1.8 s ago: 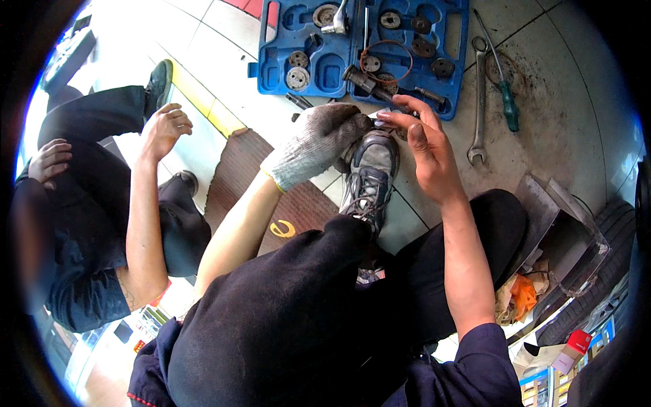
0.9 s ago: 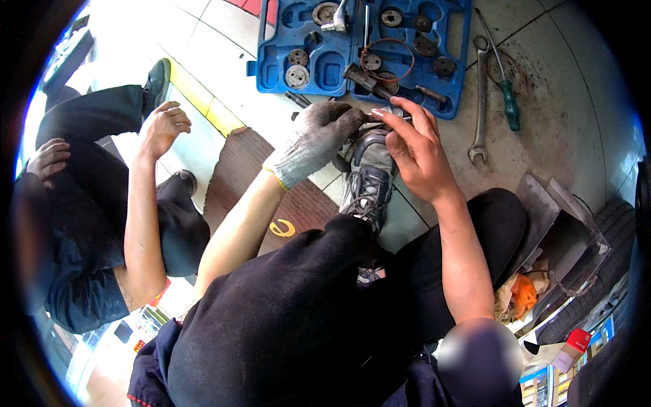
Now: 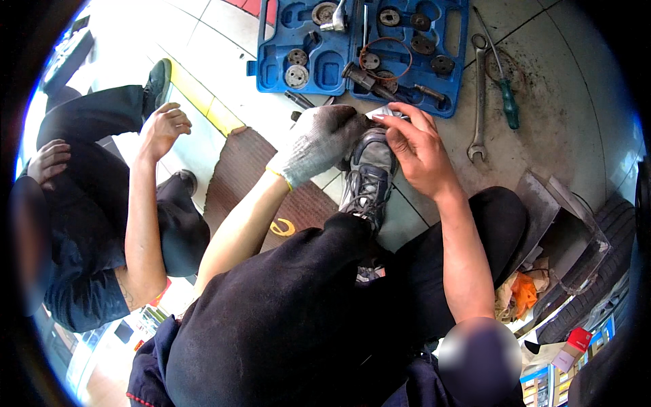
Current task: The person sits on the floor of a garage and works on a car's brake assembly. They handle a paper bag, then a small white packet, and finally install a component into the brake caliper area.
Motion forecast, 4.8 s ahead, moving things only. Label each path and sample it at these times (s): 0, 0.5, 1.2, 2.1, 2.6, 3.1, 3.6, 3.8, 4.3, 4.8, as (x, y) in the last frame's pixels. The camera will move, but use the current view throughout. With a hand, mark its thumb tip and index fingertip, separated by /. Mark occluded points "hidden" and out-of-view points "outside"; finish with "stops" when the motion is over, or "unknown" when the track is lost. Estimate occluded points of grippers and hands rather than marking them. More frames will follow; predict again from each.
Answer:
greased metal caliper guide pin: (375, 120) (370, 116) (371, 109) (383, 126) (370, 115) (370, 111) (373, 108) (372, 116) (371, 105) (375, 122)
left hand: (359, 124)/(357, 121) (359, 109)/(356, 119) (363, 118)/(355, 118) (367, 131)/(363, 122) (352, 107)/(360, 125) (344, 105)/(356, 123) (345, 105)/(361, 121) (353, 109)/(362, 122) (342, 107)/(363, 123) (365, 122)/(357, 127)
right hand: (385, 132)/(382, 117) (380, 138)/(378, 113) (389, 126)/(386, 102) (425, 116)/(391, 123) (409, 135)/(382, 112) (401, 136)/(380, 107) (398, 137)/(383, 108) (391, 137)/(378, 110) (386, 143)/(375, 119) (396, 134)/(381, 116)

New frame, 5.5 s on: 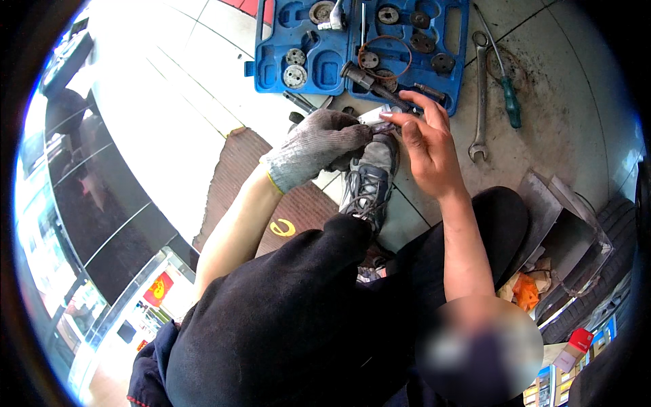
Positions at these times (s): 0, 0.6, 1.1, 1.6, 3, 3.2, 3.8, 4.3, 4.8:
greased metal caliper guide pin: (380, 127) (370, 111) (377, 119) (384, 115) (380, 92) (386, 95) (390, 94) (392, 93) (362, 77)
left hand: (367, 131)/(356, 130) (356, 108)/(361, 121) (367, 131)/(361, 132) (360, 139)/(362, 121) (369, 111)/(369, 120) (363, 99)/(377, 120) (361, 102)/(376, 121) (362, 100)/(373, 122) (335, 87)/(349, 106)
right hand: (406, 123)/(390, 115) (387, 136)/(381, 103) (409, 126)/(394, 105) (445, 111)/(397, 103) (453, 134)/(409, 77) (409, 146)/(409, 79) (389, 159)/(380, 94) (387, 157)/(375, 97) (389, 151)/(372, 103)

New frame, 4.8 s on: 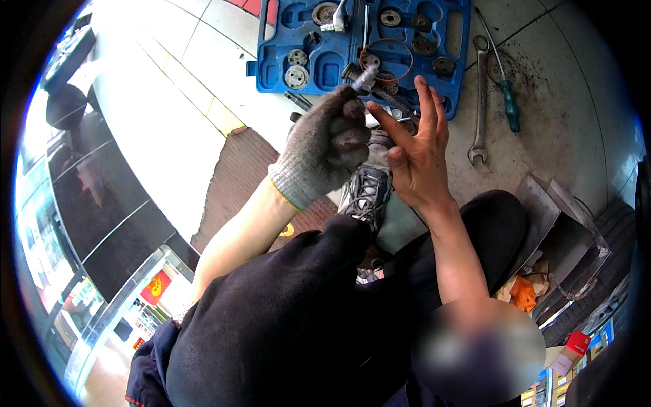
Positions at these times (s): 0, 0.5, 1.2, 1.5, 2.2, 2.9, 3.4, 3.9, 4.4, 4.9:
greased metal caliper guide pin: (364, 79) (314, 69) outside (407, 50) hidden hidden hidden hidden hidden hidden
left hand: (337, 88)/(350, 108) (308, 76)/(333, 84) (246, 18)/(270, 58) (362, 62)/(385, 109) unknown
right hand: (389, 153)/(374, 105) (350, 170)/(357, 112) (449, 223)/(383, 163) (435, 269)/(402, 193) unknown

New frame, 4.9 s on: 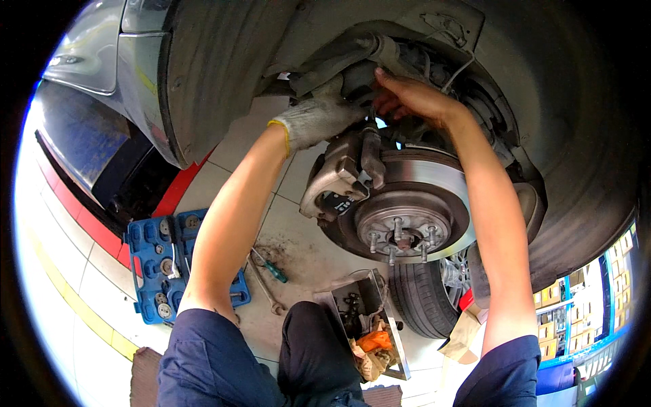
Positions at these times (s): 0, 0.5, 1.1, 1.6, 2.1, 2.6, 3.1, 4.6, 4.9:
left hand: (366, 111)/(352, 119) (351, 95)/(340, 99) (363, 94)/(360, 94) (358, 96)/(355, 89) (367, 94)/(367, 86) (364, 95)/(368, 92) (373, 91)/(373, 90) (364, 91)/(366, 95) (350, 92)/(357, 92)
right hand: (374, 71)/(372, 91) (369, 75)/(371, 104) (367, 76)/(368, 107) (379, 63)/(378, 89) (376, 61)/(371, 88) (376, 63)/(377, 86) (378, 62)/(375, 78) (375, 64)/(367, 87) (372, 72)/(368, 91)

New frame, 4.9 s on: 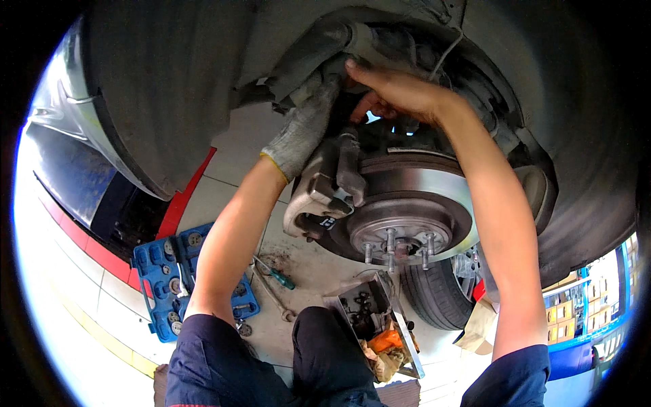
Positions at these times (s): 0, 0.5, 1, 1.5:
left hand: (328, 89)/(339, 87) (325, 76)/(337, 75) (330, 88)/(315, 44) (367, 282)/(380, 254)
right hand: (344, 65)/(349, 86) (369, 49)/(361, 90) (364, 34)/(347, 32) outside

